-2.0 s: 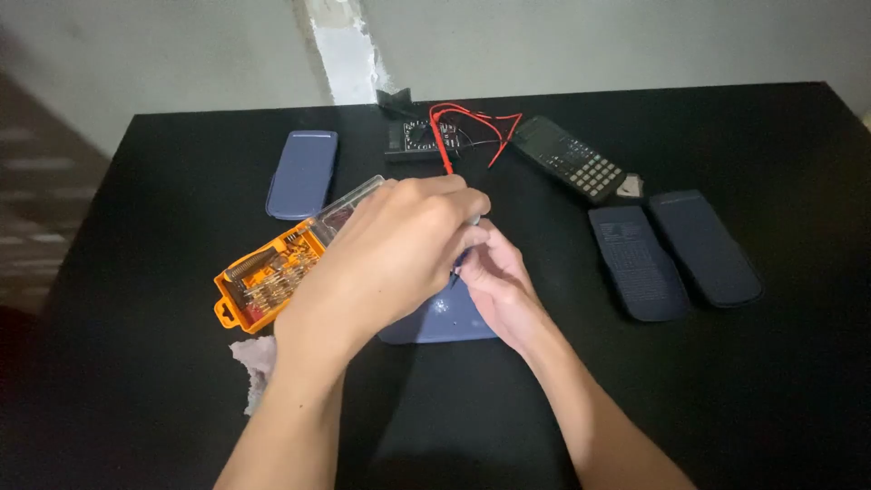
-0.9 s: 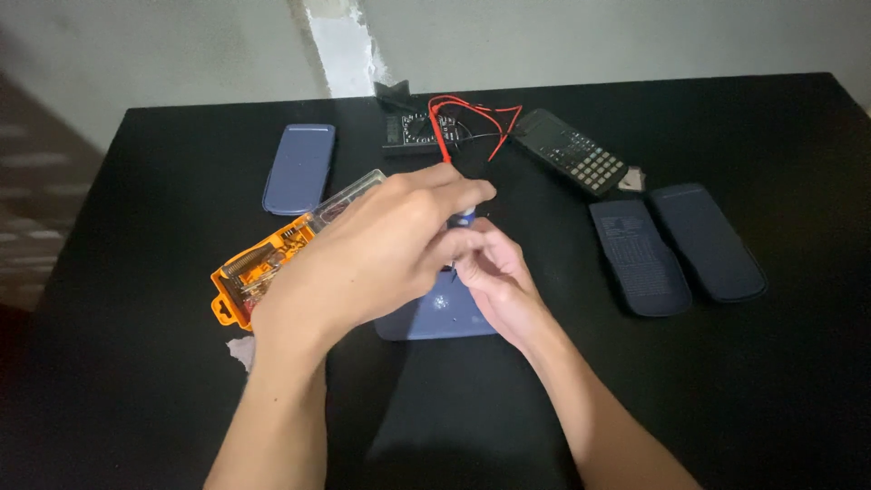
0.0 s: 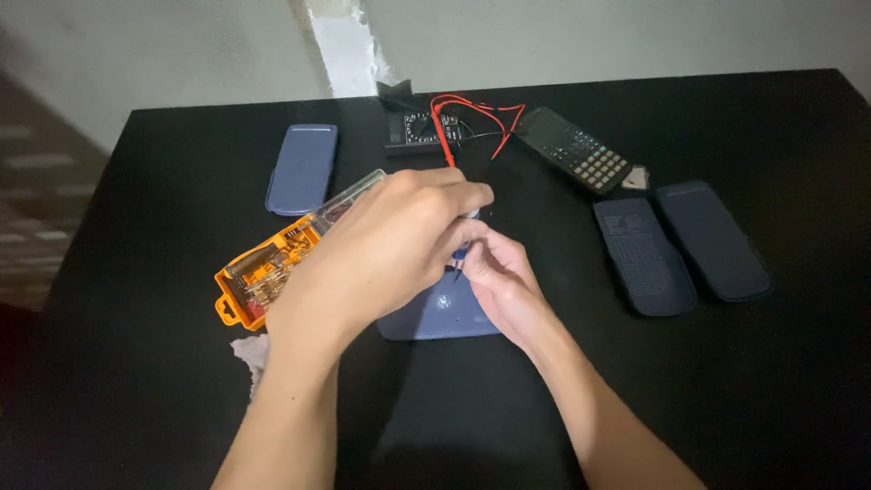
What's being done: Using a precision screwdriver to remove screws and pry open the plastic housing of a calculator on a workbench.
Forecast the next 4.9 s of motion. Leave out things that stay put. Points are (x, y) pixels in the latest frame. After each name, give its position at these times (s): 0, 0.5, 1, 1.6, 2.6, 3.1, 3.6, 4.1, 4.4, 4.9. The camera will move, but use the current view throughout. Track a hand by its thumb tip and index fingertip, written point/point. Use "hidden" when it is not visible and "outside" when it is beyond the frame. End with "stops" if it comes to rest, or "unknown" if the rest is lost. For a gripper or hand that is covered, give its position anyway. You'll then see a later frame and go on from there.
blue and white precision screwdriver: (461, 249) (461, 230) (459, 250) (458, 249) (460, 248) (462, 232) (465, 228) (457, 250) (459, 251) (469, 223)
left hand: (465, 229)/(466, 234) (495, 240)/(480, 219) (456, 230)/(457, 238) (463, 228)/(466, 244) (461, 229)/(462, 237) (478, 244)/(489, 209) (470, 230)/(455, 242) (466, 222)/(464, 240) (465, 224)/(458, 235) (477, 227)/(464, 246)
right hand: (469, 241)/(443, 253) (453, 255)/(449, 230) (461, 250)/(451, 230) (456, 252)/(445, 234) (462, 248)/(446, 205) (460, 254)/(450, 232) (461, 258)/(444, 220) (464, 254)/(441, 219) (462, 253)/(447, 233) (467, 250)/(448, 235)

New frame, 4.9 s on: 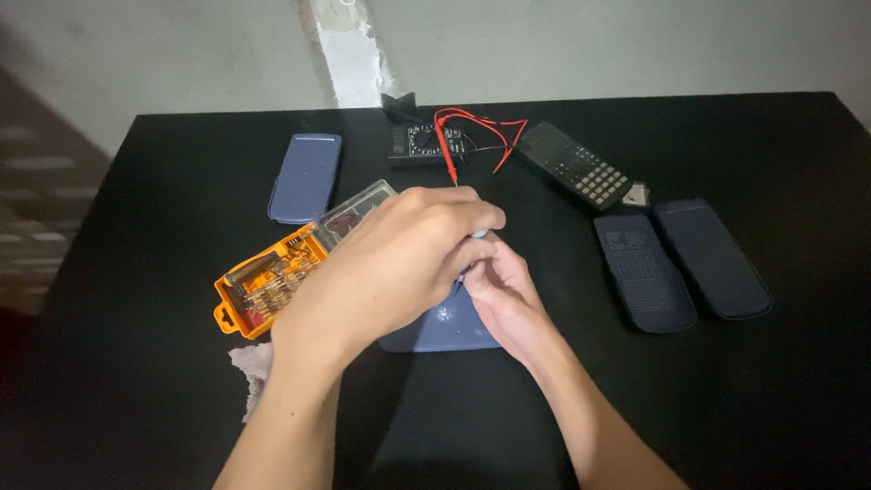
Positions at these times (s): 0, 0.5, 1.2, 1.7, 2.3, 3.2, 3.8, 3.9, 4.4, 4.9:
blue and white precision screwdriver: (475, 238) (472, 238) (473, 238) (472, 238) (467, 242) (462, 266) (471, 241) (471, 239) (470, 235) (459, 267)
left hand: (485, 243)/(471, 262) (491, 246)/(458, 253) (465, 249)/(458, 251) (471, 254)/(471, 251) (485, 248)/(504, 218) (482, 242)/(478, 242) (483, 242)/(503, 213) (488, 242)/(493, 238) (481, 238)/(454, 249) (474, 239)/(456, 257)
right hand: (472, 265)/(453, 249) (465, 267)/(449, 234) (467, 270)/(452, 223) (465, 270)/(458, 234) (467, 268)/(448, 226) (468, 264)/(453, 240) (469, 261)/(451, 222) (473, 261)/(449, 235) (460, 263)/(449, 245) (470, 264)/(451, 248)

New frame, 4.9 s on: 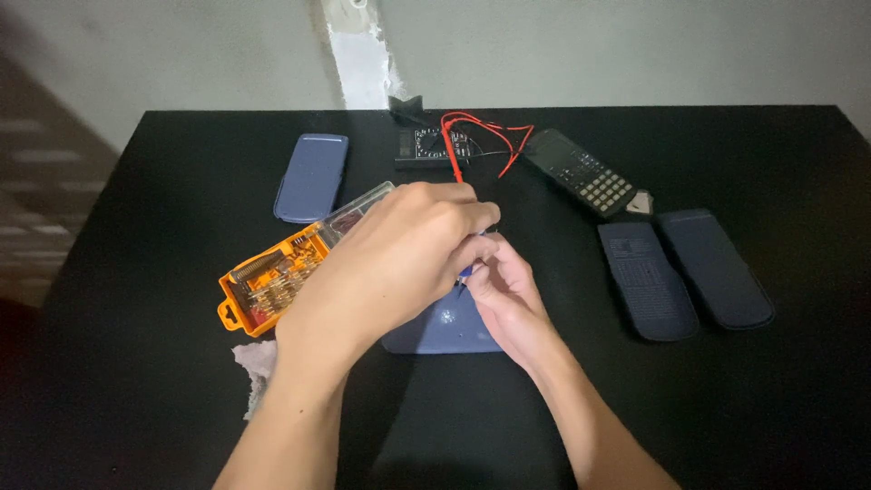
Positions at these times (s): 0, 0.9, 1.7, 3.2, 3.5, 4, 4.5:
blue and white precision screwdriver: (467, 269) (470, 268) (468, 265) (468, 271) (478, 244) (466, 273) (469, 274)
left hand: (483, 243)/(465, 259) (444, 252)/(460, 258) (452, 246)/(470, 250) (453, 257)/(462, 260) (491, 252)/(510, 211) (457, 251)/(455, 261) (453, 253)/(457, 270)
right hand: (478, 267)/(458, 250) (472, 270)/(466, 260) (470, 268)/(460, 255) (470, 273)/(459, 232) (467, 267)/(459, 229) (467, 273)/(459, 236) (473, 273)/(459, 240)

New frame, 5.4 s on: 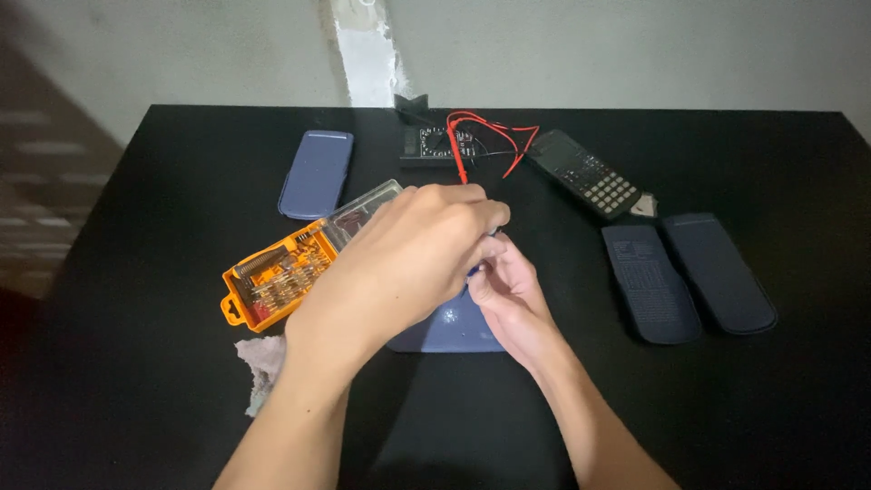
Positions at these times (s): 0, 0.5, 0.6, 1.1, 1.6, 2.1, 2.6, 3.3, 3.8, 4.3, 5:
blue and white precision screwdriver: (474, 269) (474, 272) (474, 272) (481, 255) (488, 238) (483, 235) (483, 244) stops
left hand: (452, 249)/(461, 260) (453, 250)/(460, 262) (461, 250)/(459, 260) (464, 249)/(470, 267) (502, 245)/(473, 255) (474, 243)/(461, 260) (485, 254)/(497, 248) (498, 249)/(465, 253) stops
right hand: (475, 270)/(467, 254) (480, 274)/(466, 248) (477, 277)/(467, 239) (478, 274)/(468, 272) (475, 276)/(463, 258) (476, 272)/(468, 258) (476, 272)/(463, 227) (473, 273)/(463, 267) (477, 274)/(466, 276) (476, 270)/(463, 270) (475, 275)/(467, 279)

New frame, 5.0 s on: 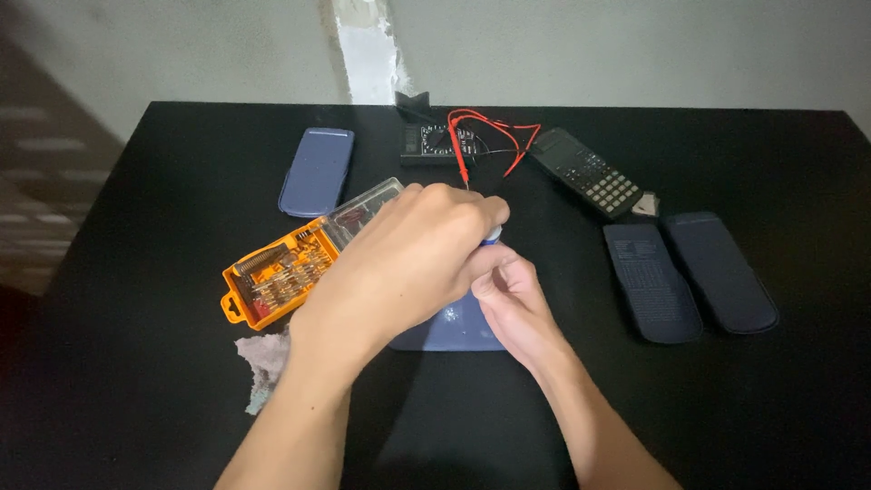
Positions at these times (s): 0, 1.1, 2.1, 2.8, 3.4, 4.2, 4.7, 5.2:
blue and white precision screwdriver: (489, 241) (492, 241) (356, 190) (378, 194) (376, 193) (348, 152) stops
left hand: (499, 248)/(468, 252) (489, 245)/(464, 253) (315, 133)/(324, 118) (344, 135)/(350, 124) (341, 132)/(350, 123) (280, 90)/(296, 90) (290, 90)/(304, 93) (288, 87)/(301, 92)
right hand: (476, 273)/(468, 277) (479, 272)/(466, 280) (485, 248)/(463, 253) (457, 277)/(453, 273) (457, 276)/(453, 276) (538, 238)/(543, 232) (514, 257)/(529, 247) (527, 252)/(532, 238)

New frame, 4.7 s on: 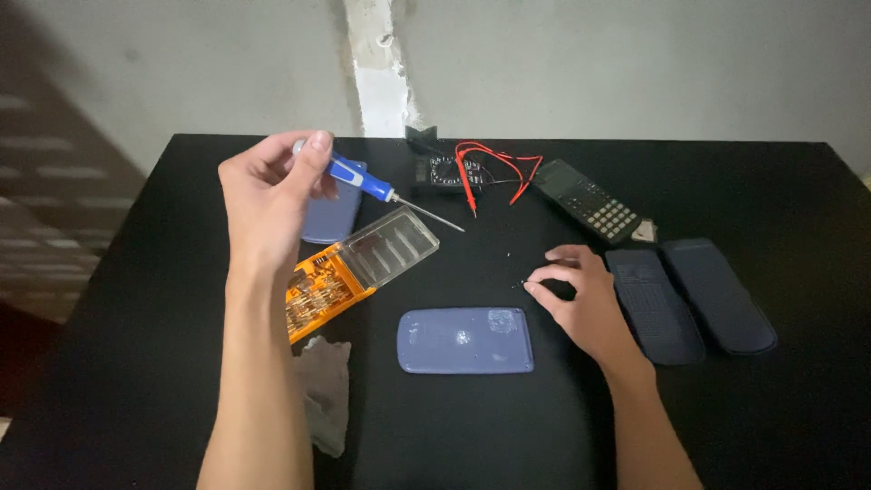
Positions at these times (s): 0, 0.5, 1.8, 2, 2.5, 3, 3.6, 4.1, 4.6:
blue and white precision screwdriver: (377, 188) (373, 186) (272, 188) (304, 202) (377, 215) (392, 204) (419, 207) (439, 218) (431, 218)
left hand: (324, 134)/(334, 134) (322, 131)/(331, 134) (201, 125)/(223, 128) (258, 141)/(273, 141) (369, 162)/(374, 158) (381, 155)/(379, 149) (420, 162)/(412, 154) (442, 182)/(436, 174) (433, 175)/(425, 169)
right hand: (522, 282)/(536, 272) (533, 277)/(538, 264) (589, 242)/(576, 242) (577, 248)/(562, 244) (466, 337)/(425, 325) (443, 336)/(464, 311) (460, 328)/(466, 293) stops

